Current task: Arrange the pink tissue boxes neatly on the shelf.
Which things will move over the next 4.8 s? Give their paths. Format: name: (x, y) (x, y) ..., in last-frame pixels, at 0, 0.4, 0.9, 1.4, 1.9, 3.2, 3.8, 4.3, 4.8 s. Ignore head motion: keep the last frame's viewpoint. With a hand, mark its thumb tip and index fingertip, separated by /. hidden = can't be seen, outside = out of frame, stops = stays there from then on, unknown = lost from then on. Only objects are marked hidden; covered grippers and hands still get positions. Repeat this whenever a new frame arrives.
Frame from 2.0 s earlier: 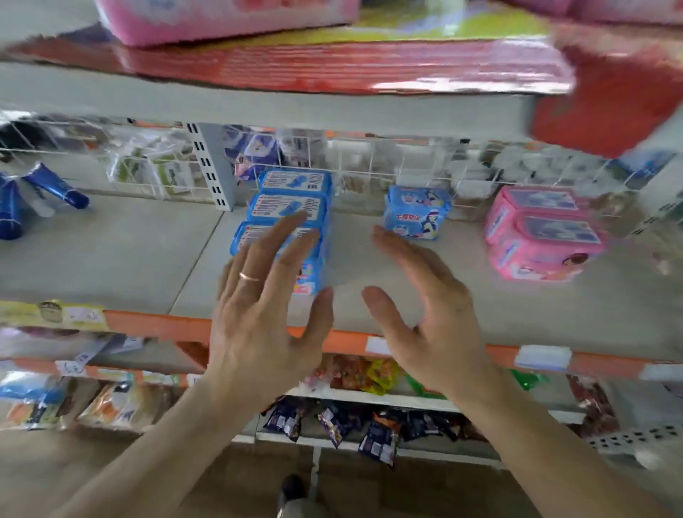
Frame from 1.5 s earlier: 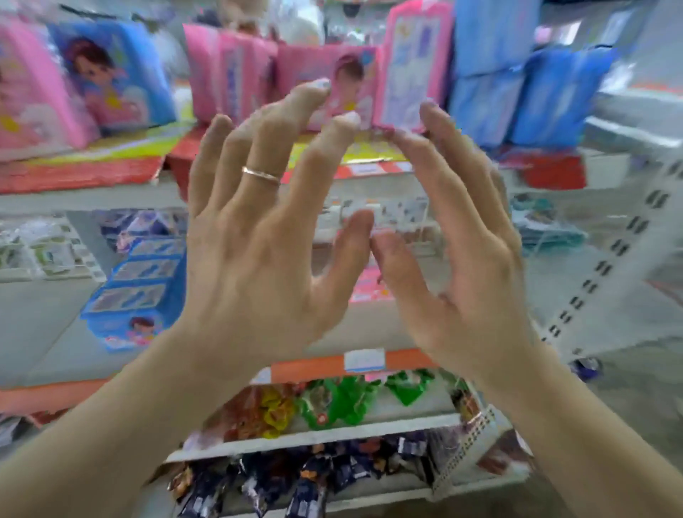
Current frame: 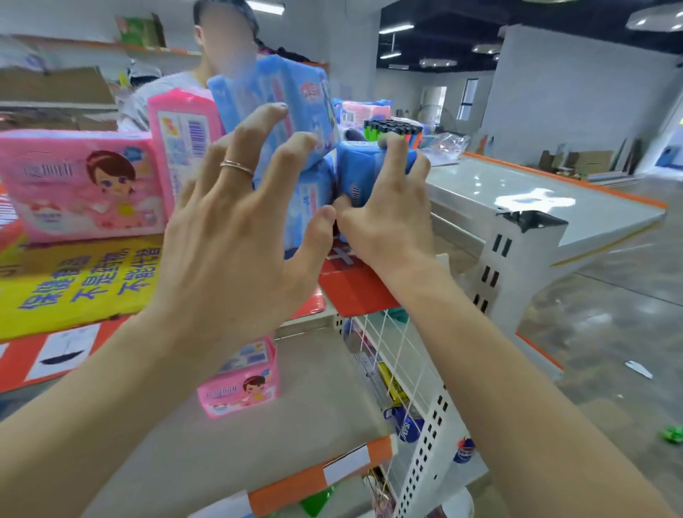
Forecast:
blue tissue pack with cartoon girl: (368, 171) (398, 197) (426, 226) (408, 251) (96, 303) outside outside outside outside
left hand: (320, 208)/(301, 139) (299, 229)/(284, 150) (256, 177)/(284, 132) (327, 205)/(311, 126) outside/(23, 164) outside unknown
right hand: (344, 195)/(375, 144) (401, 214)/(454, 146) (432, 238)/(501, 160) (449, 280)/(517, 192) (216, 331)/(233, 179) outside outside outside outside

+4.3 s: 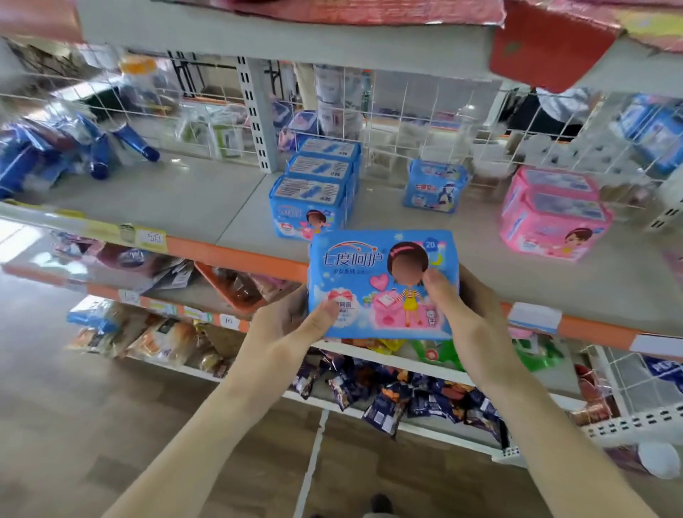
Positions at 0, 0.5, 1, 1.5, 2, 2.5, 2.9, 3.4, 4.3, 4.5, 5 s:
blue tissue pack with cartoon girl: (384, 284) (344, 267) (297, 242) (299, 226) (301, 225) (300, 229) (300, 228) (302, 234) stops
left hand: (343, 301)/(347, 291) (313, 272)/(317, 262) (270, 243)/(271, 242) (272, 228)/(277, 219) (274, 235)/(279, 219) (275, 241)/(274, 207) (285, 245)/(271, 215) (281, 248)/(263, 190) (272, 228)/(255, 191) (282, 221)/(266, 171) (409, 113)/outside
right hand: (422, 271)/(425, 291) (377, 255)/(367, 242) (324, 237)/(323, 241) (321, 225)/(326, 222) (316, 238)/(337, 211) (316, 246)/(339, 217) (309, 251)/(332, 219) (299, 230)/(357, 200) (307, 216)/(338, 199) (307, 215)/(348, 176) (471, 100)/outside

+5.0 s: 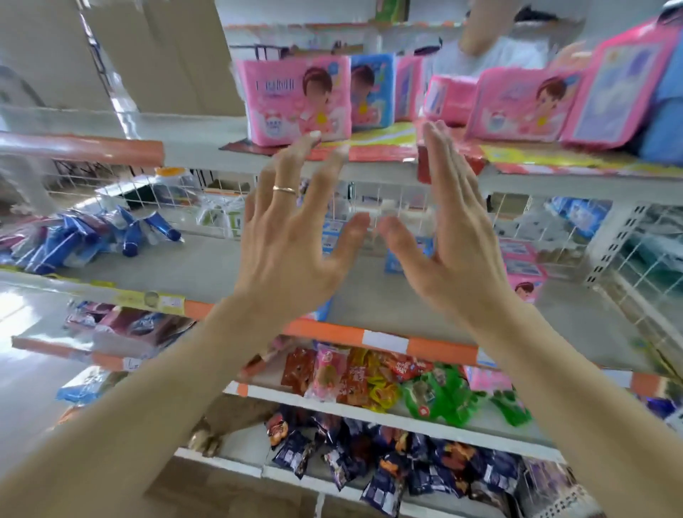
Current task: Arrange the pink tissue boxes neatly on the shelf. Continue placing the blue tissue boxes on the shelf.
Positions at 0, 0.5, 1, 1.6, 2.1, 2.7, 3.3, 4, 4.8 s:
pink tissue pack with cartoon girl: (296, 99) (296, 99) (296, 99) (296, 105) (322, 71) outside (615, 309) (523, 314) (535, 306)
left hand: (362, 210)/(339, 148) (459, 124)/(430, 48) (308, 91)/(278, 31) (276, 114)/(255, 53) (301, 90)/(269, 16) (653, 190)/(605, 81) (611, 327)/(547, 259) (516, 323)/(485, 278) (531, 319)/(503, 286)
right hand: (384, 206)/(434, 132) (518, 128)/(599, 22) (360, 86)/(413, 5) (308, 119)/(328, 35) (345, 97)/(412, 7) outside (626, 316)/(672, 284) (527, 318)/(568, 299) (548, 318)/(567, 294)

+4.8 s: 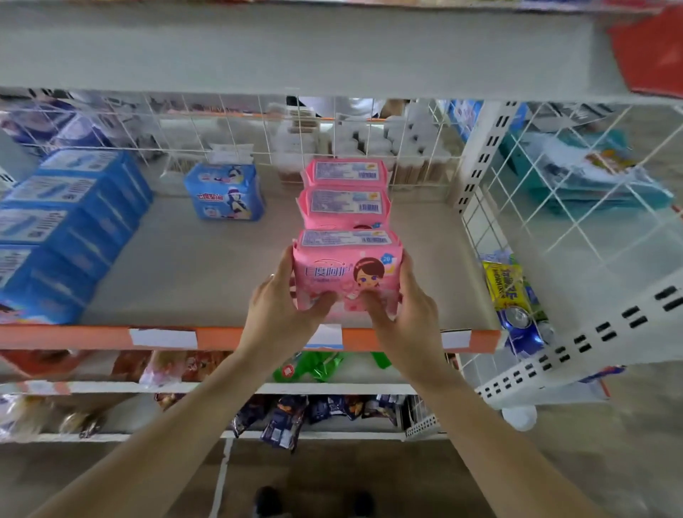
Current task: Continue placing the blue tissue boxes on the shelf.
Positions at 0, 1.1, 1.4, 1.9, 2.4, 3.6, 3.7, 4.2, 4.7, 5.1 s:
pink tissue pack with cartoon girl: (348, 271) (349, 258) (350, 257) (347, 251) (348, 248) (339, 242) stops
left hand: (338, 292)/(308, 244) (331, 280)/(305, 238) (330, 285)/(303, 241) (321, 273)/(309, 236) (318, 268)/(299, 244) outside outside outside (67, 454)/outside (184, 362)/(68, 93)
right hand: (362, 287)/(393, 246) (374, 276)/(391, 242) (370, 279)/(404, 244) (364, 266)/(379, 243) (363, 265)/(377, 242) outside/(6, 277) outside outside/(66, 366) (99, 436)/(214, 164) unknown

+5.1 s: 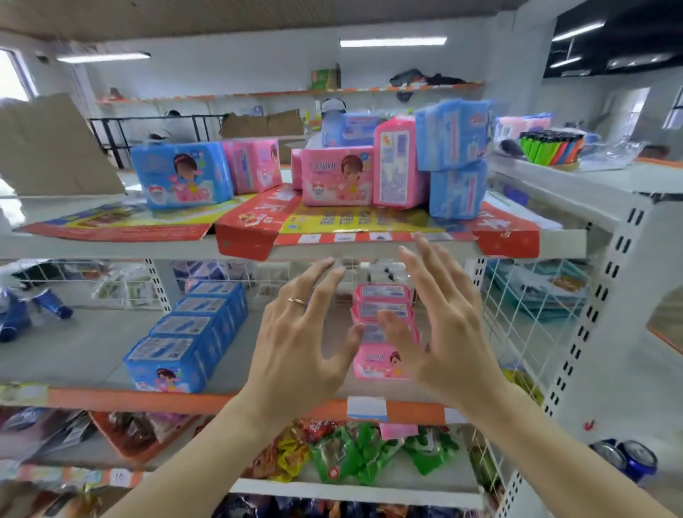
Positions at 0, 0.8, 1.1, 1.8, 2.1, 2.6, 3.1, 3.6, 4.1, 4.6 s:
blue tissue pack with cartoon girl: (182, 174) (182, 174) (182, 174) (173, 173) (175, 176) (145, 123) (174, 154) (203, 347) (211, 385) (210, 372)
left hand: (361, 323)/(340, 266) (202, 161)/(173, 109) (126, 113)/(100, 60) (156, 179)/(140, 133) (155, 183)/(156, 145) (122, 122)/(125, 108) (150, 161)/(151, 155) (147, 363)/(160, 339) (180, 389)/(188, 371) (174, 373)/(188, 352)
right hand: (381, 309)/(401, 248) (300, 166)/(320, 103) (208, 98)/(231, 40) (197, 159)/(213, 119) (195, 178)/(199, 136) (187, 131)/(219, 77) (216, 150)/(259, 87) (234, 355)/(269, 288) (218, 390)/(230, 344) (212, 379)/(244, 338)

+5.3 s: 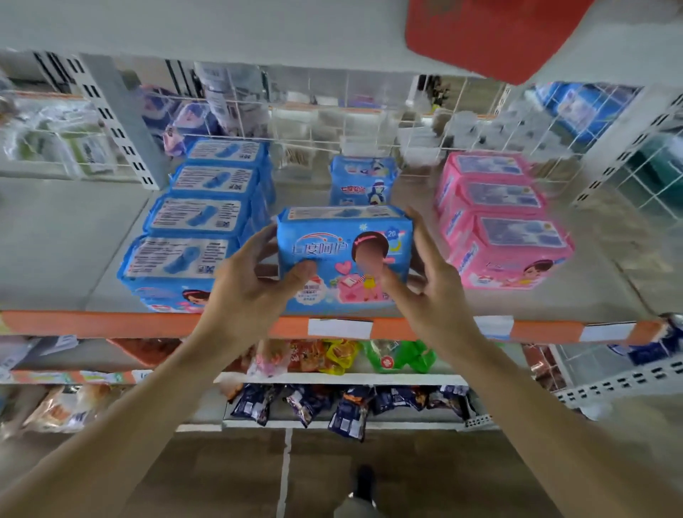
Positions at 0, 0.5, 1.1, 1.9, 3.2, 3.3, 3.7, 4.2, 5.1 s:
blue tissue pack with cartoon girl: (345, 257) (351, 227) (266, 162) (271, 167) (306, 173) (305, 173) (304, 172) (301, 171) (288, 167)
small blue tissue pack: (362, 181) (362, 181) (384, 179) (409, 177) (411, 183) stops
left hand: (320, 258)/(299, 227) (330, 238)/(294, 196) (249, 174)/(226, 126) (258, 179)/(238, 131) (292, 177)/(282, 152) (290, 174)/(280, 152) (286, 169)/(278, 149) (285, 169)/(276, 149) (154, 201)/(184, 210)
right hand: (382, 268)/(406, 210) (381, 231)/(395, 176) (349, 189)/(355, 151) (381, 198)/(382, 169) (322, 185)/(334, 163) (322, 185)/(335, 165) (318, 184)/(351, 155) (312, 182)/(336, 155) (221, 196)/(261, 191)

